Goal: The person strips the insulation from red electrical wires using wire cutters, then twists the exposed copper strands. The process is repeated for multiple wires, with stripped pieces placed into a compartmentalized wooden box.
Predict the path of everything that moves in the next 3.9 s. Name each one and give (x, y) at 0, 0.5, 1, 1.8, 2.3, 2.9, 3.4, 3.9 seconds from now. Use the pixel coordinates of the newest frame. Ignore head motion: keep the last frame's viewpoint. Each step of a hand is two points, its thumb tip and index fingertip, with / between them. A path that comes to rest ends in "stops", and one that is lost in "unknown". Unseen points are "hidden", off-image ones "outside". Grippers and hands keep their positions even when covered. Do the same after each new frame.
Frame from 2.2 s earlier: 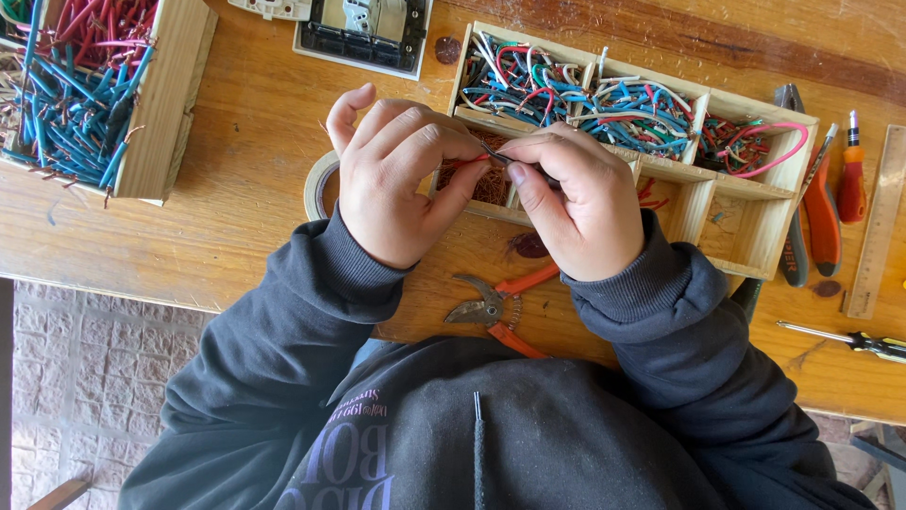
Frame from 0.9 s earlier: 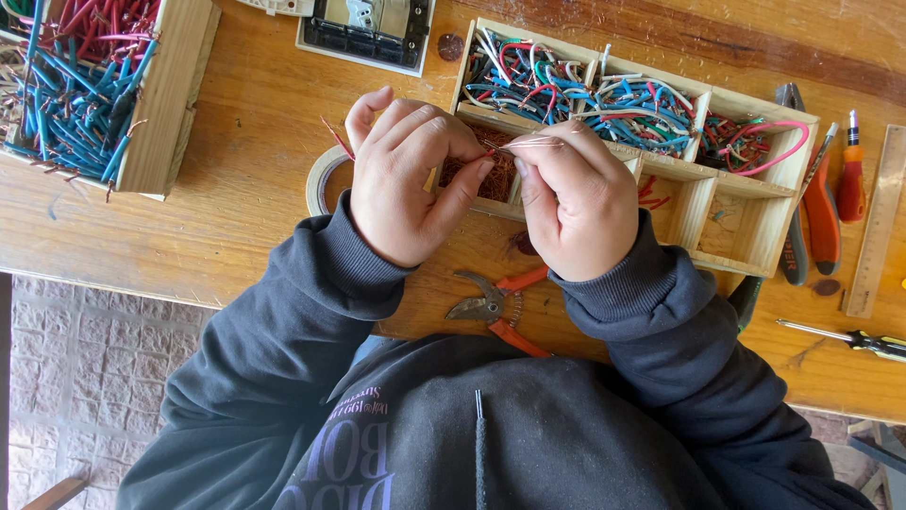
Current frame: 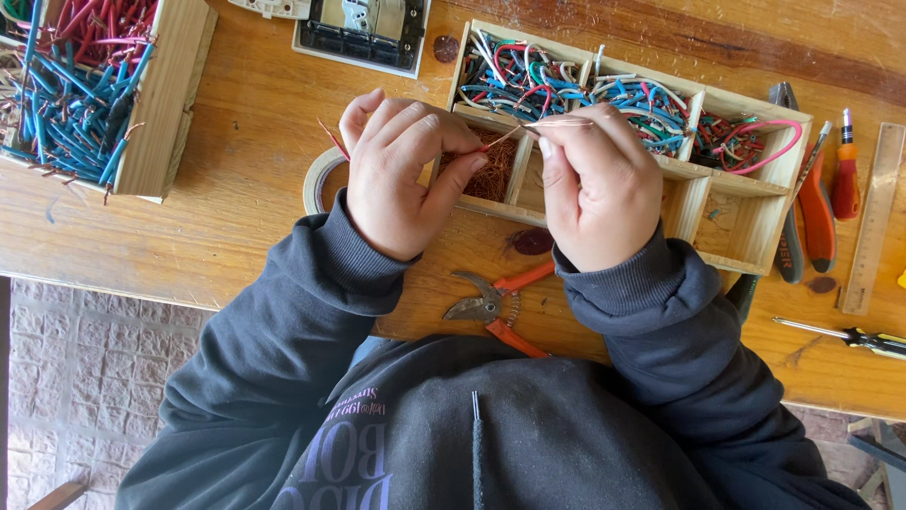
metal tweezers: (535, 132) (550, 126) (560, 118) (582, 90) (567, 122) (494, 139) hidden hidden
short red insulated wire: (480, 149) (479, 146) (481, 148) (473, 149) (439, 153) (453, 158) (475, 167) (479, 149)
thin bare copper strand: (541, 125) (550, 119) (567, 109) (620, 80) (595, 111) hidden hidden hidden
left hand: (482, 148)/(468, 158) (483, 146)/(470, 152) (483, 148)/(472, 150) (484, 153)/(471, 145) (447, 147)/(439, 145) (457, 153)/(453, 148) (474, 161)/(470, 159) (472, 140)/(476, 143)
right hand: (557, 134)/(539, 131) (577, 125)/(556, 122) (586, 119)/(563, 114) (615, 86)/(584, 94) (598, 115)/(565, 116) (525, 147)/(503, 145) (506, 157)/(495, 157) (508, 162)/(507, 160)

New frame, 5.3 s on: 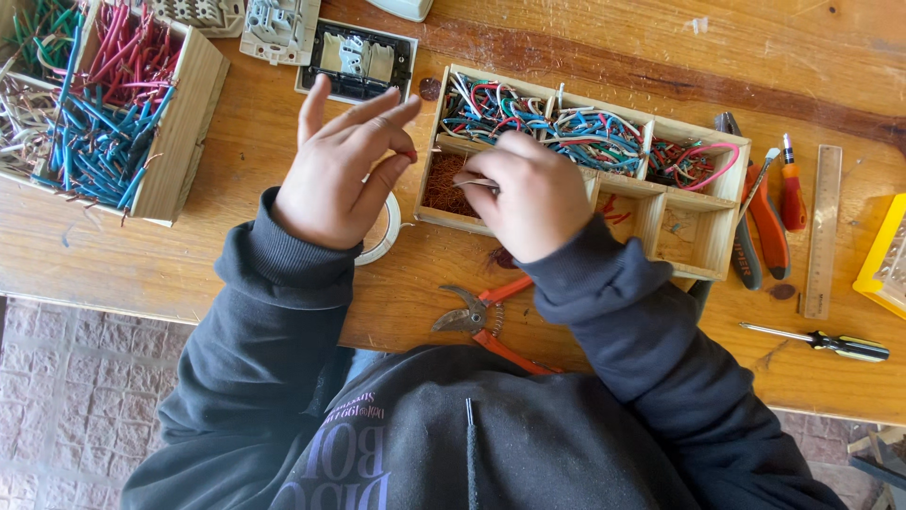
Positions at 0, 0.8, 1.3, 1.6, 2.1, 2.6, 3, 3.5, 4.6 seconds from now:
metal tweezers: (476, 181) (453, 181) (464, 178) (487, 154) (494, 157) (483, 163) (486, 159) (488, 158) (499, 152)
short red insulated wire: (411, 157) (394, 142) (402, 143) (418, 137) (460, 163) (463, 171) stops
left hand: (407, 155)/(406, 156) (387, 146)/(390, 148) (404, 144)/(407, 144) (425, 150)/(420, 144) (463, 172)/(460, 167) (464, 178)/(461, 182) (459, 175)/(461, 179) (444, 170)/(457, 184) (466, 172)/(452, 182)
right hand: (458, 175)/(472, 169) (452, 176)/(466, 171) (494, 184)/(473, 168) (512, 160)/(503, 146) (508, 158)/(491, 147) (508, 157)/(491, 160) (514, 154)/(497, 157) (514, 154)/(498, 156) (524, 149)/(508, 148)

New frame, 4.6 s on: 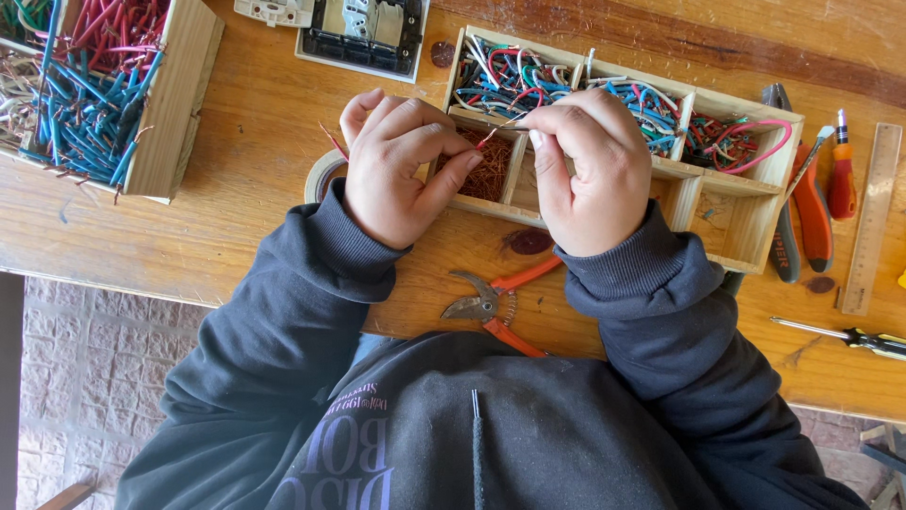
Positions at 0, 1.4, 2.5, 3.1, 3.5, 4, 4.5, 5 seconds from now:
metal tweezers: (518, 127) (498, 144) (532, 112) (563, 98) (567, 96) (517, 132) (504, 141) (493, 149)
short red insulated wire: (480, 144) (472, 150) (473, 155) (472, 152) (467, 160) (442, 124) (432, 121) (432, 121)
left hand: (480, 149)/(464, 160) (472, 158)/(459, 170) (473, 164)/(457, 176) (472, 163)/(457, 171) (471, 165)/(459, 166) (443, 134)/(445, 131) (437, 131)/(441, 131) (439, 131)/(445, 123)
right hand: (547, 124)/(528, 123) (526, 139)/(511, 141) (560, 118)/(539, 114) (597, 107)/(573, 96) (608, 104)/(583, 98) (560, 129)/(547, 127) (493, 124)/(511, 152) (527, 144)/(526, 151)

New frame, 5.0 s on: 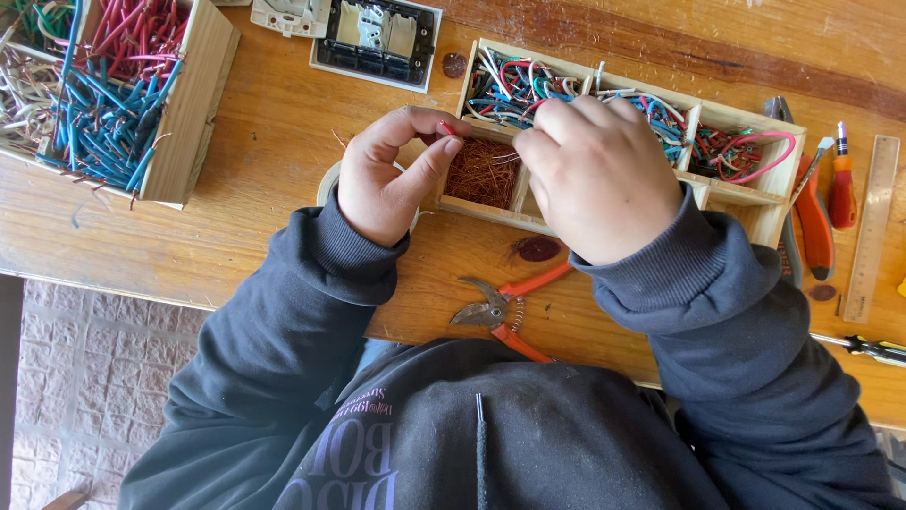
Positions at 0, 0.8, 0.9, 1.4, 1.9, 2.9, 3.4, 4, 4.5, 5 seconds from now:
metal tweezers: (507, 157) (518, 164) (518, 164) (513, 165) (509, 157) (521, 166) (514, 159) (498, 158) (489, 165) (495, 158)
short red insulated wire: (449, 129) (465, 147) (464, 147) (461, 148) (465, 151) (450, 156) (461, 153) (451, 149) stops
left hand: (456, 139)/(461, 131) (473, 152)/(458, 147) (472, 152)/(457, 147) (468, 147)/(455, 145) (471, 149)/(458, 150) (454, 157)/(445, 153) (459, 152)/(456, 146) (444, 149)/(448, 139) stops
right hand: (541, 153)/(539, 159) (532, 168)/(518, 165) (527, 167)/(516, 165) (523, 166)/(511, 168) (529, 159)/(519, 160) (547, 165)/(538, 166) (541, 154)/(531, 148) (516, 156)/(503, 148) (511, 154)/(501, 154) (521, 159)/(509, 161)

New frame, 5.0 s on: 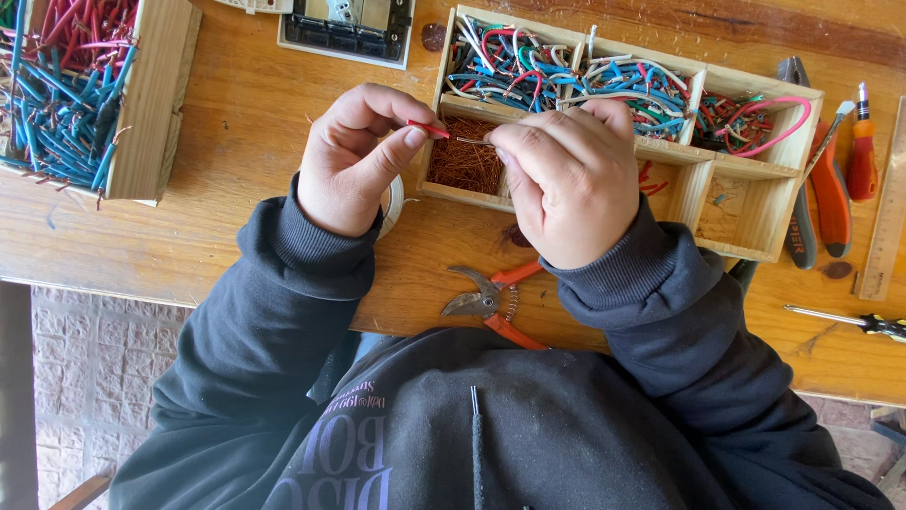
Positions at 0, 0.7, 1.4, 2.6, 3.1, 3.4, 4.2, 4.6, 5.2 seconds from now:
metal tweezers: (477, 140) (492, 154) (489, 170) (486, 244) hidden hidden (492, 246) (484, 265) (523, 244)
short red insulated wire: (428, 129) (421, 130) (443, 148) (462, 191) hidden hidden hidden hidden hidden
stripped copper wire with red insulation tip: (315, 126) (315, 126) (315, 126) (315, 126) (315, 126) (315, 126) (352, 164) (336, 137) (427, 150)
left hand: (423, 129)/(423, 118) (420, 126)/(424, 119) (444, 141)/(451, 146) (446, 180)/(473, 177) (647, 186)/(647, 179) (627, 197)/(652, 166) (335, 173)/(345, 146) (330, 142)/(323, 134) (421, 199)/(427, 194)
right hand: (505, 140)/(492, 143) (532, 146)/(508, 150) (517, 165)/(502, 145) (509, 250)/(493, 257) (503, 252)/(516, 251) (494, 259)/(502, 257) (525, 255)/(496, 245) (515, 267)/(493, 248) (534, 249)/(521, 240)

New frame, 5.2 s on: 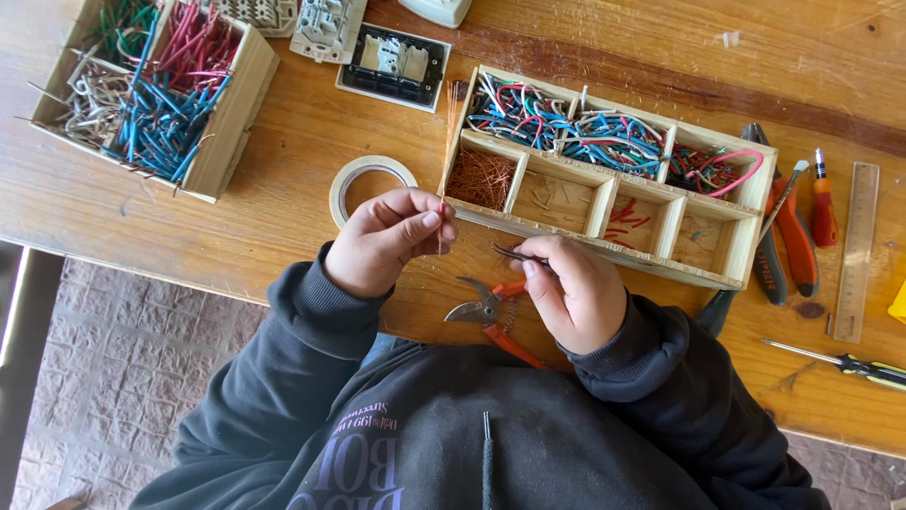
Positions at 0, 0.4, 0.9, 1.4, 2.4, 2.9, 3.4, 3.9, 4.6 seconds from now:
metal tweezers: (521, 256) (510, 226) (496, 223) (481, 197) hidden hidden (481, 181) (482, 181) (499, 179)
stripped copper wire with red insulation tip: (446, 177) (485, 190) (481, 205) (492, 174) hidden hidden hidden hidden (468, 175)
left hand: (437, 216)/(443, 214) (463, 231)/(471, 228) (463, 235)/(469, 226) (459, 220)/(463, 201) (459, 178)/(443, 190) (467, 180)/(448, 196) (463, 185)/(446, 197) (462, 187)/(450, 197) (469, 182)/(459, 184)
right hand: (529, 260)/(519, 254) (517, 223)/(499, 222) (499, 222)/(487, 222) (490, 193)/(495, 205) (493, 189)/(496, 196) (494, 192)/(499, 197) (494, 194)/(499, 196) (496, 190)/(498, 196) (498, 176)/(491, 176)

